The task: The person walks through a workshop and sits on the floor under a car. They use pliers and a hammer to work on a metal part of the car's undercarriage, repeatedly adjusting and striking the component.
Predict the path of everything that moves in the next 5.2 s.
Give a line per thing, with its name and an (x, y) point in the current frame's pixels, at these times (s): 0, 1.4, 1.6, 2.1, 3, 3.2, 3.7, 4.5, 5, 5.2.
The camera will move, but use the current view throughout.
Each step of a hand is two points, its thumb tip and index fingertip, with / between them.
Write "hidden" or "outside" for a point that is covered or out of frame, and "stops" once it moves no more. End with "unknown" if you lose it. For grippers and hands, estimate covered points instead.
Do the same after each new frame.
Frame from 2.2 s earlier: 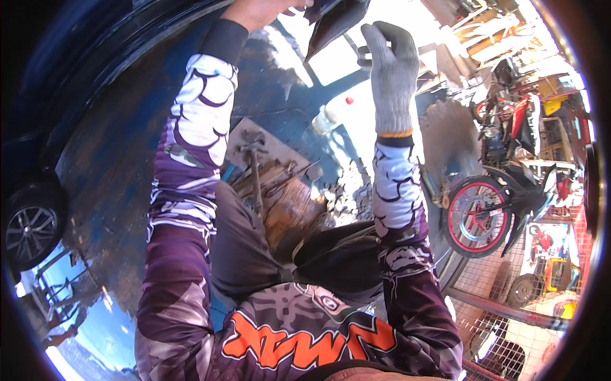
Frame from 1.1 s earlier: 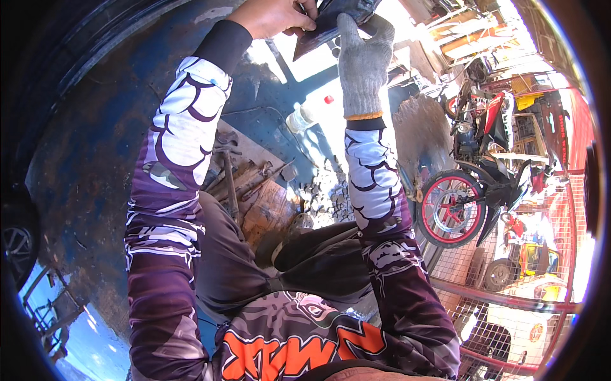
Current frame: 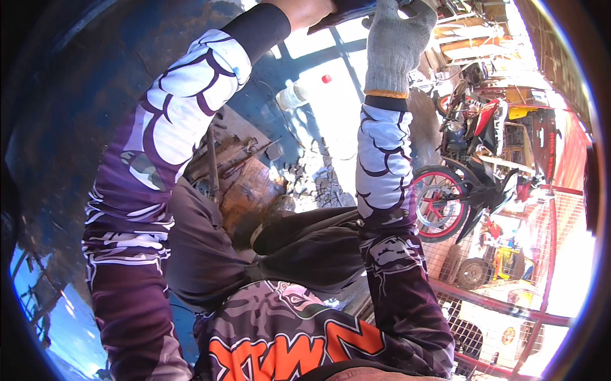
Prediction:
dark blue sheet-metal piece: (348, 10) (348, 12) (357, 2) outside outside outside outside outside stops
left hand: outside (333, 2)/outside (326, 6)/(318, 1) (319, 8)/(317, 2) outside outside (330, 3)/(320, 1) outside stops

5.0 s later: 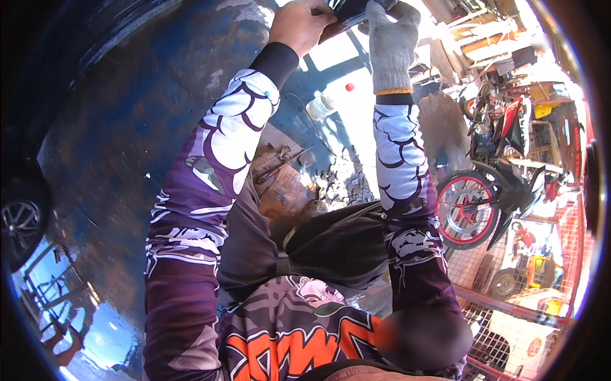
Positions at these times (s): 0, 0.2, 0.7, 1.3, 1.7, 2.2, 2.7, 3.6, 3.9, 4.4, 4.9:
dark blue sheet-metal piece: (348, 13) (346, 16) (347, 15) (350, 17) (389, 7) (399, 5) (370, 6) (346, 16) (336, 20) (227, 120) (215, 132)
left hand: (333, 12)/(329, 12) (331, 15)/(327, 15) (330, 16)/(327, 15) (329, 14)/(330, 13) (339, 17)/(335, 16) (329, 24)/(327, 24) (327, 27)/(327, 27) (320, 25)/(320, 24) (305, 39)/(305, 41) (217, 150)/(218, 151) (209, 172)/(207, 172)
right hand: (374, 2)/(385, 4) (371, 3)/(382, 6) (370, 1)/(383, 7) (376, 4)/(388, 13) (386, 3)/(394, 10) (390, 8)/(400, 17) (379, 3)/(397, 13) (380, 11)/(386, 15) (364, 44)/(371, 42) (286, 158)/(286, 159) (273, 179)/(273, 182)

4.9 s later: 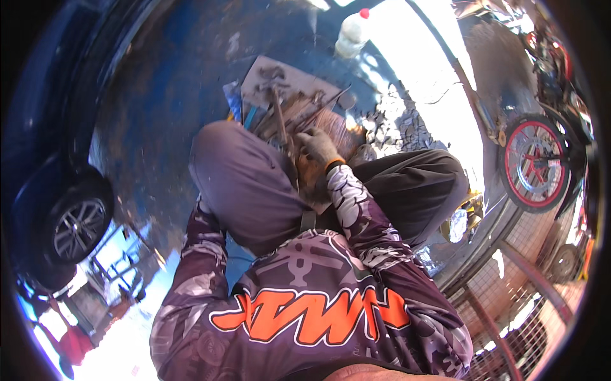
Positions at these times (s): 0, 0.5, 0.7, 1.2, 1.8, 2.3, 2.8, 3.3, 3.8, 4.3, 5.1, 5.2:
dark blue sheet-metal piece: (234, 100) (249, 104) (252, 108) (265, 130) hidden hidden hidden hidden hidden hidden hidden hidden
wooden-handled pick hammer: (279, 114) (274, 112) (274, 97) (340, 66) outside outside outside outside outside outside outside outside
left hand: (240, 137)/(239, 138) (245, 125)/(245, 124) (250, 139)/(250, 139) (197, 21)/(201, 20) unknown
right hand: (300, 136)/(304, 137) (278, 117)/(288, 127) (267, 108)/(273, 116) (337, 99)/(328, 103) (396, 13)/(366, 24) outside outside/(370, 9) outside/(387, 6) outside outside/(354, 2) outside/(335, 16) outside/(367, 8)

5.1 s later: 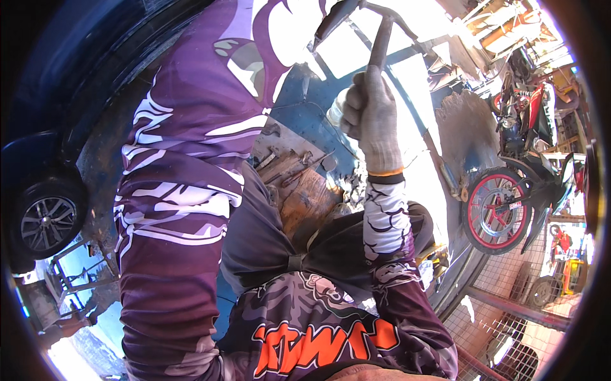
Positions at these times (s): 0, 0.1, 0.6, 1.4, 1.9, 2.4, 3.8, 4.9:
dark blue sheet-metal piece: hidden hidden hidden (247, 167) (270, 160) (285, 120) (278, 120) (276, 121)
wooden-handled pick hammer: (380, 48) (396, 49) (377, 125) (298, 181) (298, 184) stops
small teal-handled hammer: hidden hidden hidden (242, 144) (242, 144) (243, 143) (251, 121) (252, 121)
right hand: (374, 69)/(356, 81) (392, 70)/(374, 78) (346, 142)/(346, 150) (293, 173)/(304, 172) (275, 153)/(270, 154) (278, 116)/(277, 120) (278, 116)/(271, 120) (277, 115)/(275, 124)

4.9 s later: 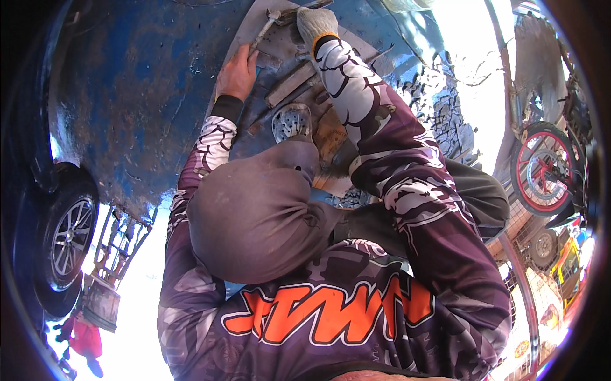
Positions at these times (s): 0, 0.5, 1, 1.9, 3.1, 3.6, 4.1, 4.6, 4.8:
dark blue sheet-metal piece: (300, 11) (305, 7) outside hidden hidden hidden hidden hidden hidden
left hand: (256, 51)/(248, 46) (256, 74)/(248, 63) (263, 18)/(279, 3) unknown
right hand: (302, 9)/(300, 22) (307, 4)/(300, 14) outside/(277, 0) unknown

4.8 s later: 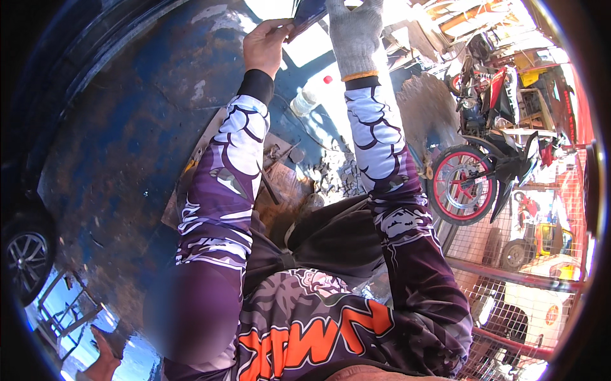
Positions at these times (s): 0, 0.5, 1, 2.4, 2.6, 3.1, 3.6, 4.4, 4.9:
dark blue sheet-metal piece: (309, 13) (298, 29) (303, 25) (305, 23) (305, 25) (312, 19) (309, 27) (315, 11) (302, 23)
left hand: (290, 27)/(291, 22) (287, 25)/(285, 23) (286, 19)/(285, 18) (286, 28)/(288, 28) (289, 29)/(291, 27) (292, 25)/(292, 23) (297, 22)/(295, 22) (302, 28)/(298, 23) (294, 21)/(289, 20)
right hand: outside outside outside outside/(341, 6) (329, 1)/(343, 6) outside/(350, 3) outside/(356, 2) outside outside/(349, 2)

